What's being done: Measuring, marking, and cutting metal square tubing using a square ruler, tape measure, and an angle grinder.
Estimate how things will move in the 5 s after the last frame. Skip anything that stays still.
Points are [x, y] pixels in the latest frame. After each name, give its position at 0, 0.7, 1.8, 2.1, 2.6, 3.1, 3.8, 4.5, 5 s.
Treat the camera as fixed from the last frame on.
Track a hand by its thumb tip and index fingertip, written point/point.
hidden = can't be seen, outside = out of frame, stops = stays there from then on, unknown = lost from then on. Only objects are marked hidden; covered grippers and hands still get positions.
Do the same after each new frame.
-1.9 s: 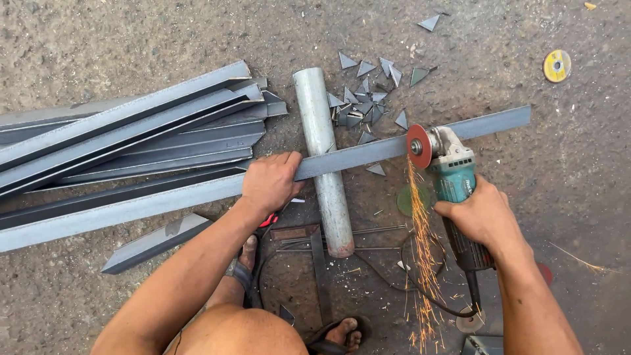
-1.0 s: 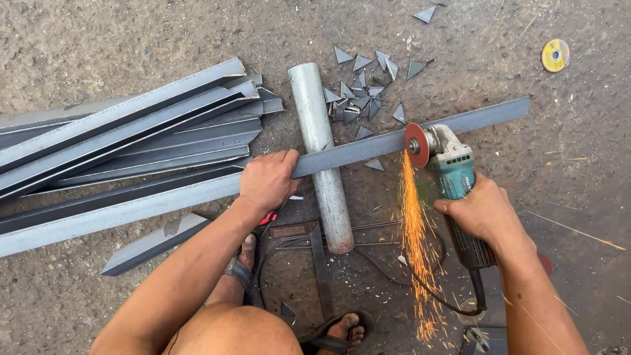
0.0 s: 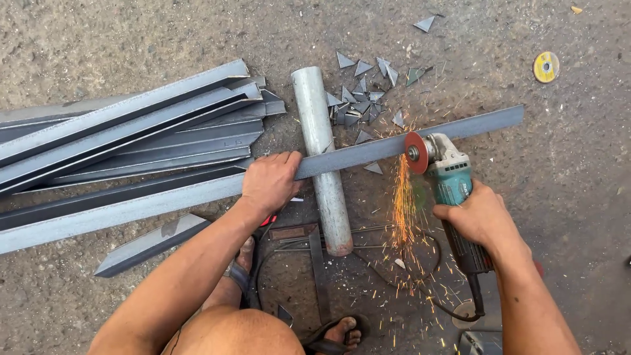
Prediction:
teal angle grinder with red disc: [453, 190] [453, 185] [452, 183] [450, 185] [458, 180] [462, 184] [456, 174] [516, 222] [519, 262]
long gray steel angle bar: [207, 193] [206, 193] [206, 192] [207, 191] [200, 191] [191, 191] [185, 191] [209, 170] [209, 170]
left hand: [301, 184]/[293, 166] [302, 183]/[294, 166] [302, 184]/[293, 166] [301, 184]/[292, 167] [299, 178]/[291, 166] [297, 178]/[287, 164] [295, 178]/[286, 163] [414, 265]/[403, 240] [461, 305]/[446, 296]
right hand: [439, 212]/[453, 203] [438, 207]/[453, 199] [437, 204]/[453, 200] [437, 207]/[452, 197] [432, 199]/[457, 184] [438, 204]/[462, 187] [429, 196]/[458, 176] [488, 210]/[479, 217] [492, 251]/[485, 253]

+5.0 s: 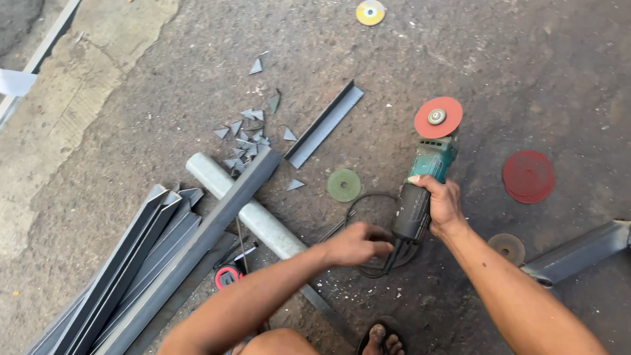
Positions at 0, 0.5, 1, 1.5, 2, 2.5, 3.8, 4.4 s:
teal angle grinder with red disc: [428, 170] [457, 189] [455, 192] [458, 195] stops
short gray steel angle piece: [324, 124] [332, 111] [282, 192] [253, 259] [278, 238] [284, 218] [252, 249] [252, 249]
small white chalk stick: [380, 241] [380, 241] [380, 241] [380, 241] [380, 241] [380, 241] [555, 215] [534, 246]
left hand: [392, 245]/[391, 245] [324, 128]/[320, 127] [270, 206]/[276, 192] [245, 268]/[247, 261] [284, 253]/[291, 243] [297, 222]/[304, 201] [450, 242]/[439, 218] [483, 225]/[462, 212]
right hand: [405, 176]/[412, 182] [447, 188]/[455, 193] [447, 196]/[468, 207] [453, 191]/[470, 208] [447, 240]/[477, 237] [402, 301]/[416, 280] [549, 222]/[561, 211] [529, 254]/[526, 251]

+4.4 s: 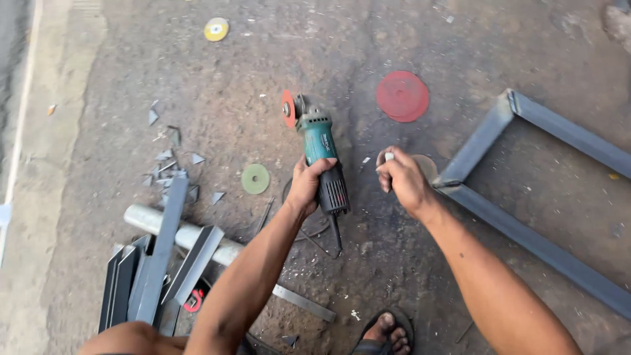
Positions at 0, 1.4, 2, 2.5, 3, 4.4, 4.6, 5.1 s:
teal angle grinder with red disc: [318, 148] [201, 167] [227, 171] [226, 177] [227, 179] [226, 178] [226, 178] [220, 176]
small white chalk stick: [388, 157] [249, 117] [232, 126] [235, 129] [239, 130] [236, 134] [236, 134] [242, 122]
left hand: [334, 159]/[325, 156] [210, 199]/[182, 178] [237, 211]/[201, 178] [228, 222]/[202, 185] [230, 224]/[202, 185] [230, 223]/[204, 187] [231, 222]/[204, 187] [227, 216]/[200, 186]
right hand: [380, 165]/[379, 164] [235, 135]/[249, 125] [228, 139]/[231, 129] [233, 137]/[231, 135] [236, 138]/[235, 138] [233, 142]/[234, 144] [234, 143]/[233, 144] [240, 129]/[232, 129]

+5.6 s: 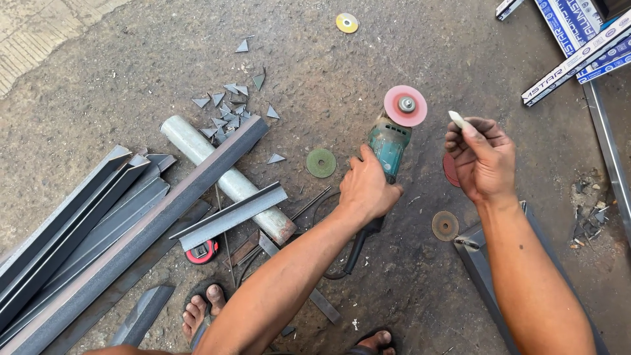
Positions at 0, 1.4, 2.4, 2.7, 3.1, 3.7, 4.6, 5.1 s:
teal angle grinder with red disc: [386, 151] [389, 153] [380, 137] [373, 138] [382, 156] [394, 171] [376, 171] [376, 171]
small white chalk stick: [456, 119] [449, 126] [413, 199] [421, 205] [429, 212] [439, 220] hidden hidden
metal try square with rusty handle: [317, 297] [317, 297] [317, 297] [317, 297] [317, 297] [317, 297] [317, 297] [278, 260]
left hand: [399, 190]/[362, 149] [398, 191]/[364, 148] [402, 160]/[373, 146] [403, 156]/[364, 146] [404, 175]/[360, 159] [409, 193]/[378, 170] [233, 219]/[230, 198] [232, 211]/[232, 189]
right hand: [466, 129]/[467, 122] [459, 133]/[456, 126] [417, 189]/[409, 192] [378, 217]/[398, 205] [388, 223]/[398, 213] [442, 219]/[439, 212] [322, 271]/[329, 270] [279, 272]/[293, 266]

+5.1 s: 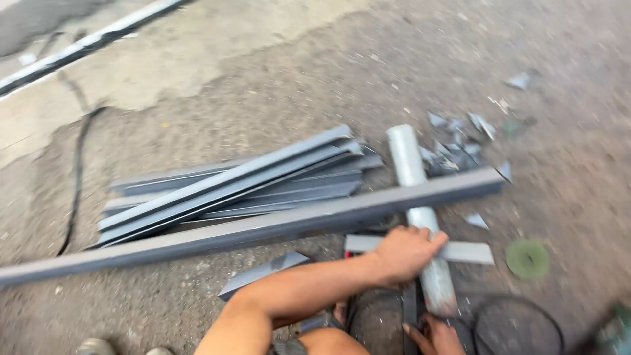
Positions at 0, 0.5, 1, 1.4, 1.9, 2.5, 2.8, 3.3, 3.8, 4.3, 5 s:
metal try square with rusty handle: [410, 314] [502, 333] [445, 281] [466, 262] [457, 274] [449, 274] [448, 273] [452, 275] [454, 274] [454, 275] [450, 278]
left hand: [421, 258]/[436, 240] [412, 271]/[434, 250] [425, 258]/[450, 252] [442, 252]/[481, 238] [435, 260]/[482, 237] [435, 259]/[482, 240] [435, 259]/[480, 239] [440, 259]/[483, 240] [434, 261]/[483, 247] [433, 262]/[483, 247] [427, 264]/[477, 249]
right hand: [405, 327]/[421, 332] outside/[530, 346] [442, 286]/[437, 298] [473, 258]/[464, 263] [458, 270]/[455, 280] [462, 262]/[454, 267] [465, 261]/[455, 266] [470, 263]/[466, 261] [469, 264]/[468, 263] [467, 267]/[465, 265] [465, 269]/[460, 269]

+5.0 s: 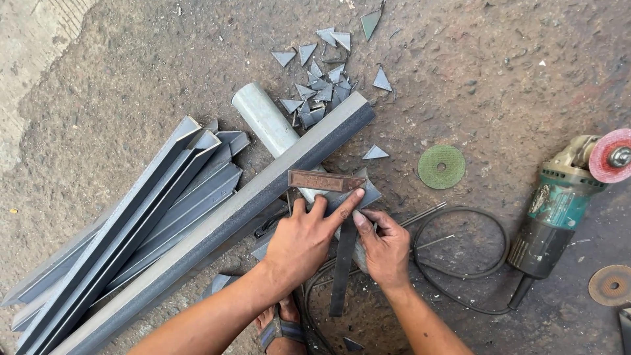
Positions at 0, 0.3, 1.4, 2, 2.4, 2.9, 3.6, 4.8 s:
small white chalk stick: hidden hidden hidden [402, 198] [380, 191] [361, 181] [360, 210] [354, 202]
left hand: [319, 232]/[356, 191] [319, 232]/[356, 192] [321, 230]/[355, 189] [320, 229]/[354, 186] [326, 225]/[354, 182] [332, 223]/[355, 180] [333, 222]/[352, 177] [333, 220]/[352, 176]
right hand: [358, 215]/[356, 216] [358, 215]/[355, 216] [360, 217]/[355, 216] [400, 207]/[403, 191] [382, 194]/[388, 186] [368, 184]/[371, 177] [367, 215]/[366, 206] [359, 206]/[358, 200]

